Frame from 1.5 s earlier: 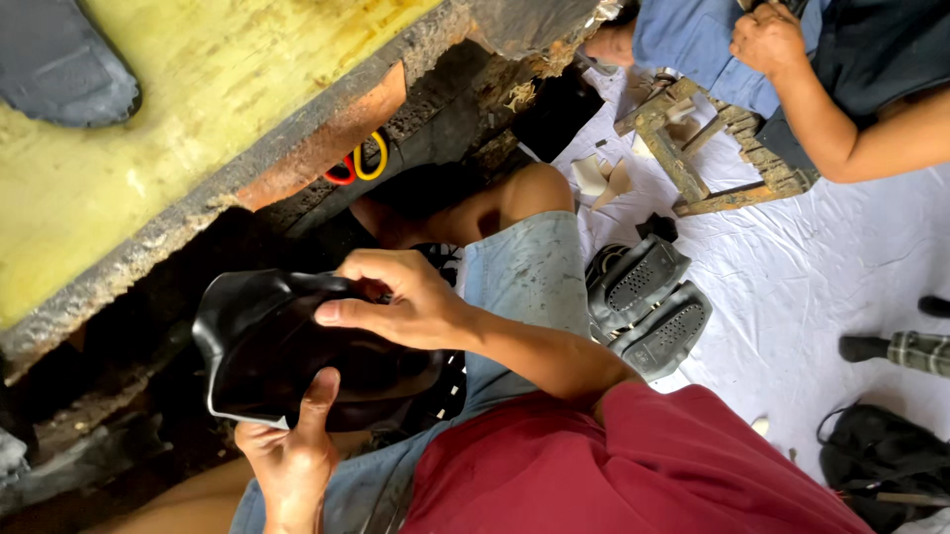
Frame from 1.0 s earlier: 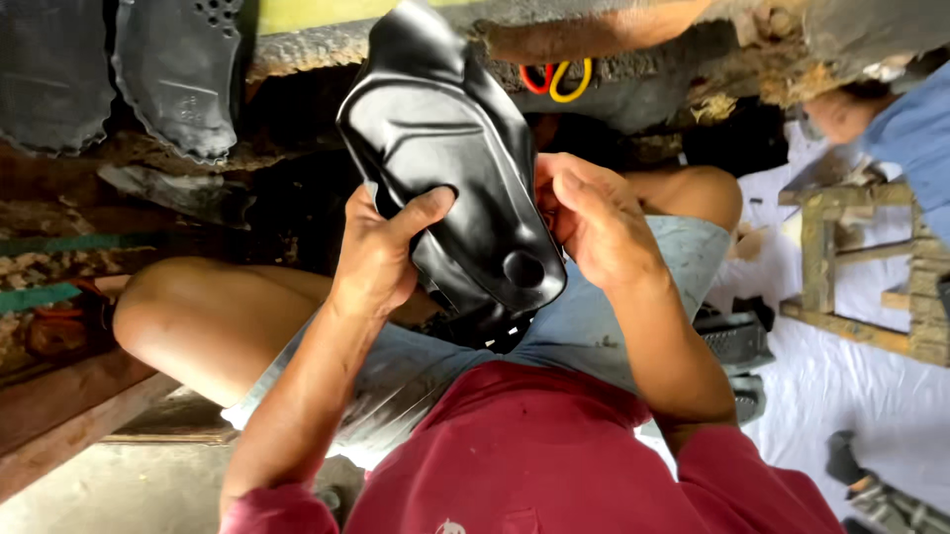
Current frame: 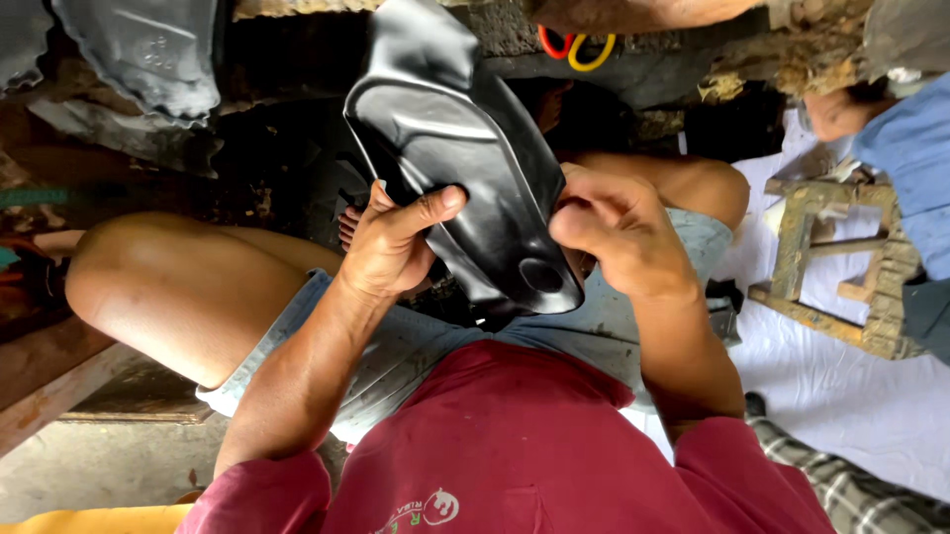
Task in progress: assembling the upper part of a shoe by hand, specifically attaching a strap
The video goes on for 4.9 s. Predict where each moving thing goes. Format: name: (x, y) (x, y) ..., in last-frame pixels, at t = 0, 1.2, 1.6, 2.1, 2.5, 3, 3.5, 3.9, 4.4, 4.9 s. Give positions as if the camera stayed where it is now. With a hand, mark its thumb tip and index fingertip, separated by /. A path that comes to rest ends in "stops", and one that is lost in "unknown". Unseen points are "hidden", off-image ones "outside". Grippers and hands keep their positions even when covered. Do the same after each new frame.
black rubber shoe upper with sole: (463, 175) (427, 205) (451, 204) (468, 202) (454, 225) (435, 215) (448, 249) (454, 205) (433, 236) (476, 219)
left hand: (459, 203)/(451, 178) (430, 246)/(421, 195) (449, 234)/(441, 183) (465, 230)/(456, 184) (448, 261)/(447, 213) (432, 254)/(432, 200) (472, 270)/(443, 271) (453, 250)/(452, 208) (424, 269)/(402, 234) (447, 274)/(484, 166)
right hand: (554, 197)/(546, 227) (543, 261)/(534, 272) (550, 234)/(543, 242) (553, 227)/(544, 238) (544, 236)/(536, 266) (523, 303)/(516, 278) (548, 262)/(537, 278) (558, 249)/(514, 242) (517, 357)/(513, 277) (524, 311)/(550, 283)

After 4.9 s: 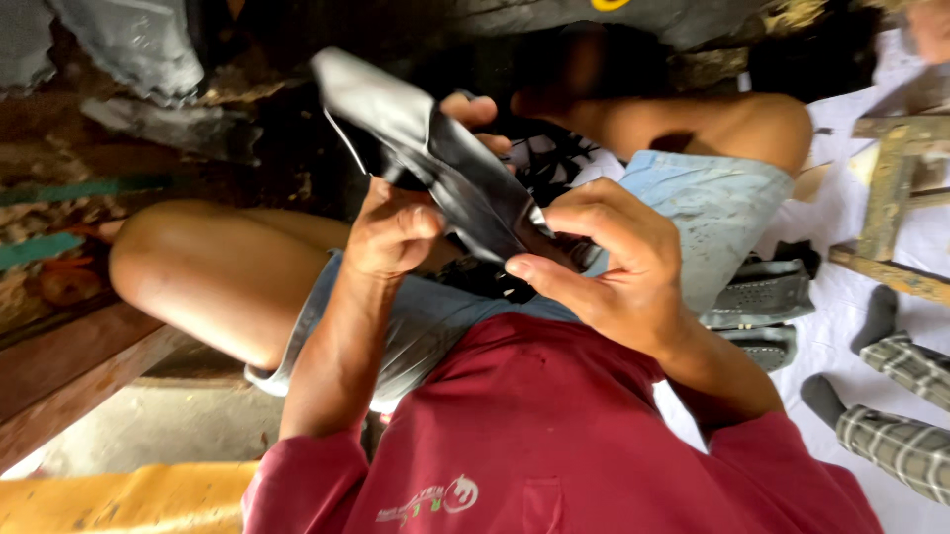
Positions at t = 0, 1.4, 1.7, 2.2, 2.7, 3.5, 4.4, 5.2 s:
black rubber shoe upper with sole: (460, 175) (564, 304) (568, 282) (564, 296) (569, 299) (557, 291) (513, 242) (499, 252)
left hand: (435, 235)/(473, 119) (566, 304)/(563, 298) (565, 299)/(550, 299) (563, 308)/(544, 322) (562, 308)/(546, 327) (536, 285)/(535, 273) (489, 252)/(483, 246) (483, 256)/(477, 246)
right hand: (514, 269)/(540, 238) (586, 304)/(587, 306) (587, 288)/(586, 290) (576, 299)/(588, 306) (590, 319)/(595, 317) (584, 295)/(598, 309) (573, 181)/(575, 206) (551, 208)/(553, 211)

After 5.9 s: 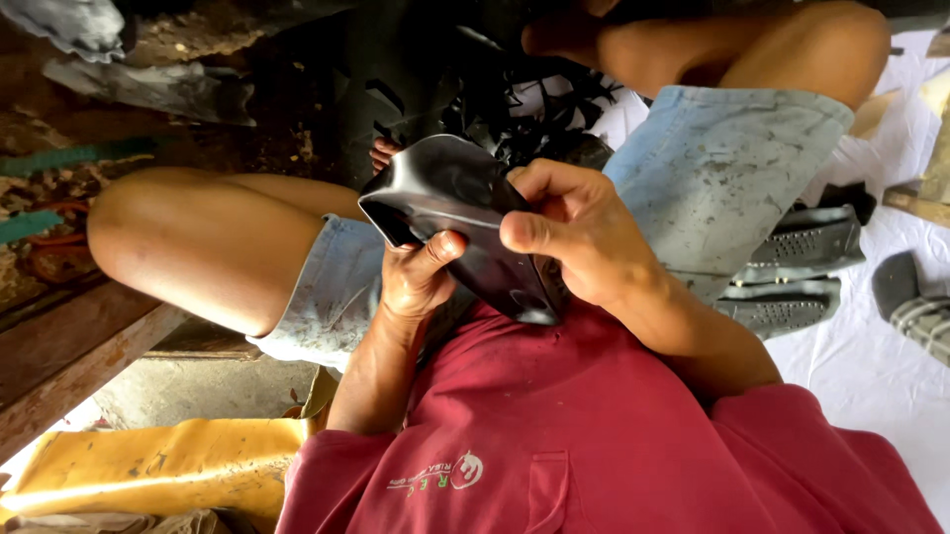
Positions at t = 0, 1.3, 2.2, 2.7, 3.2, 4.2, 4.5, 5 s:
black rubber shoe upper with sole: (472, 225) (474, 200) (432, 253) (448, 247) (457, 233) (491, 197) (491, 197) (474, 201)
left hand: (464, 238)/(452, 192) (470, 204)/(460, 190) (414, 258)/(405, 238) (432, 247)/(431, 230) (436, 239)/(438, 210) (476, 190)/(466, 183) (475, 190)/(463, 187) (470, 181)/(460, 181)
right hand: (496, 234)/(508, 224) (528, 192)/(541, 211) (485, 321)/(482, 298) (499, 275)/(490, 275) (496, 261)/(498, 270) (537, 160)/(520, 159) (538, 158)/(540, 173) (517, 211)/(495, 160)

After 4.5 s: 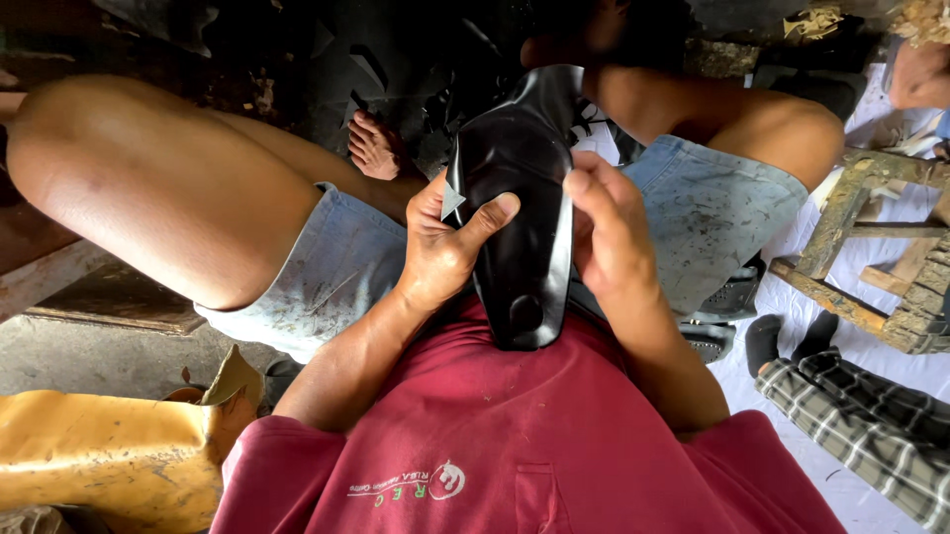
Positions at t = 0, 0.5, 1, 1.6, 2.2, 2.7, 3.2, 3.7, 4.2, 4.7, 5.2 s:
black rubber shoe upper with sole: (520, 208) (518, 211) (527, 226) (513, 223) (526, 231) (535, 224) (537, 234) (518, 232) (573, 286) (538, 361) (551, 382)
left hand: (509, 198)/(498, 192) (516, 190)/(506, 187) (524, 224)/(521, 210) (499, 219)/(496, 189) (513, 227)/(510, 211) (527, 217)/(523, 198) (530, 233)/(526, 200) (494, 225)/(486, 166) (532, 300)/(530, 285) (471, 354)/(511, 361) (499, 394)/(546, 389)
right hand: (574, 180)/(568, 195) (562, 231)/(551, 176) (573, 252)/(581, 177) (575, 203)/(559, 215) (580, 204)/(554, 212) (608, 168)/(595, 184) (607, 220)/(589, 224) (594, 237)/(573, 233) (764, 197)/(606, 264) (581, 388)/(598, 373) (607, 424)/(644, 403)

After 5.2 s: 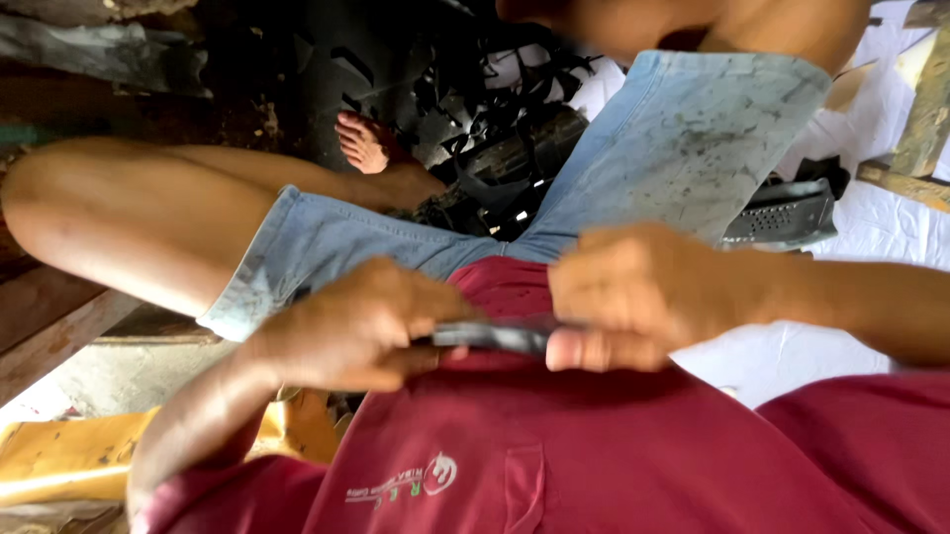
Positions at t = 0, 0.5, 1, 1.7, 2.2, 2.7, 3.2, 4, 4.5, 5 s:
black rubber shoe upper with sole: (497, 337) (459, 219) (462, 194) (425, 155) (443, 190) (415, 203) (429, 188) (462, 163) (465, 169) (450, 216)
left hand: (453, 356)/(496, 345) (473, 250)/(458, 237) (458, 122)/(445, 106) (398, 96)/(387, 71) (424, 189)/(403, 126) (378, 186)/(359, 140) (399, 166)/(377, 113) (440, 122)/(429, 106) (469, 145)/(456, 110) (456, 198)/(444, 150)
right hand: (551, 373)/(601, 346) (581, 125)/(549, 201) (513, 95)/(513, 87) (489, 59)/(467, 71) (495, 157)/(500, 183) (445, 223)/(428, 209) (496, 194)/(495, 208) (524, 116)/(513, 115) (543, 92)/(521, 113) (507, 178)/(492, 184)

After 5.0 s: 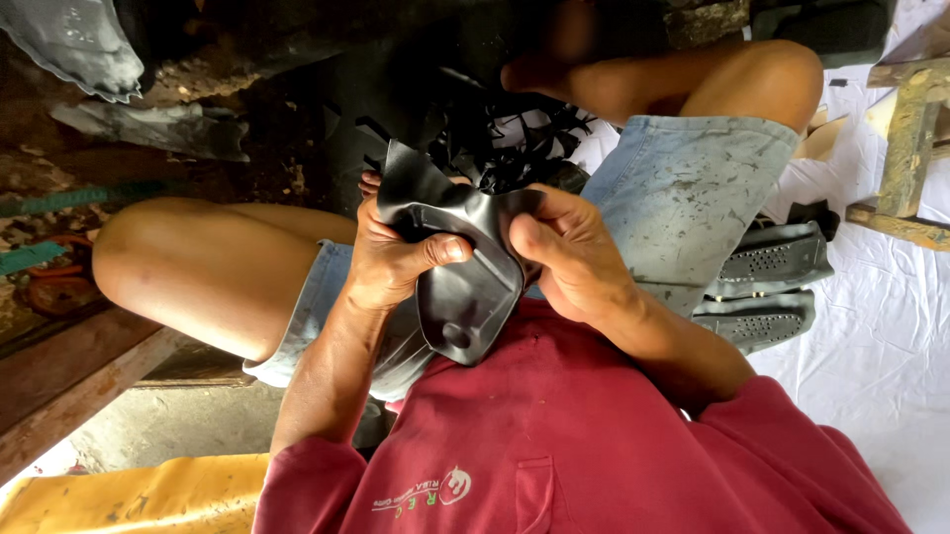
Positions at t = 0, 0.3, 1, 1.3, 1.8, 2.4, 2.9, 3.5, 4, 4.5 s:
black rubber shoe upper with sole: (466, 260) (452, 260) (434, 254) (481, 256) (482, 247) (498, 235) (530, 237) (507, 240) (503, 245) (509, 227)
left hand: (471, 245)/(460, 204) (451, 256)/(440, 224) (450, 274)/(432, 243) (502, 263)/(486, 249) (477, 251)/(468, 230) (517, 222)/(504, 210) (561, 240)/(544, 214) (536, 237)/(525, 224) (517, 251)/(505, 243) (525, 222)/(517, 209)
right hand: (516, 226)/(502, 232) (484, 220)/(476, 246) (496, 265)/(467, 220) (516, 208)/(517, 228) (520, 246)/(521, 239) (536, 195)/(537, 207) (589, 172)/(558, 200) (579, 218)/(521, 207) (532, 206)/(547, 236) (571, 186)/(538, 189)

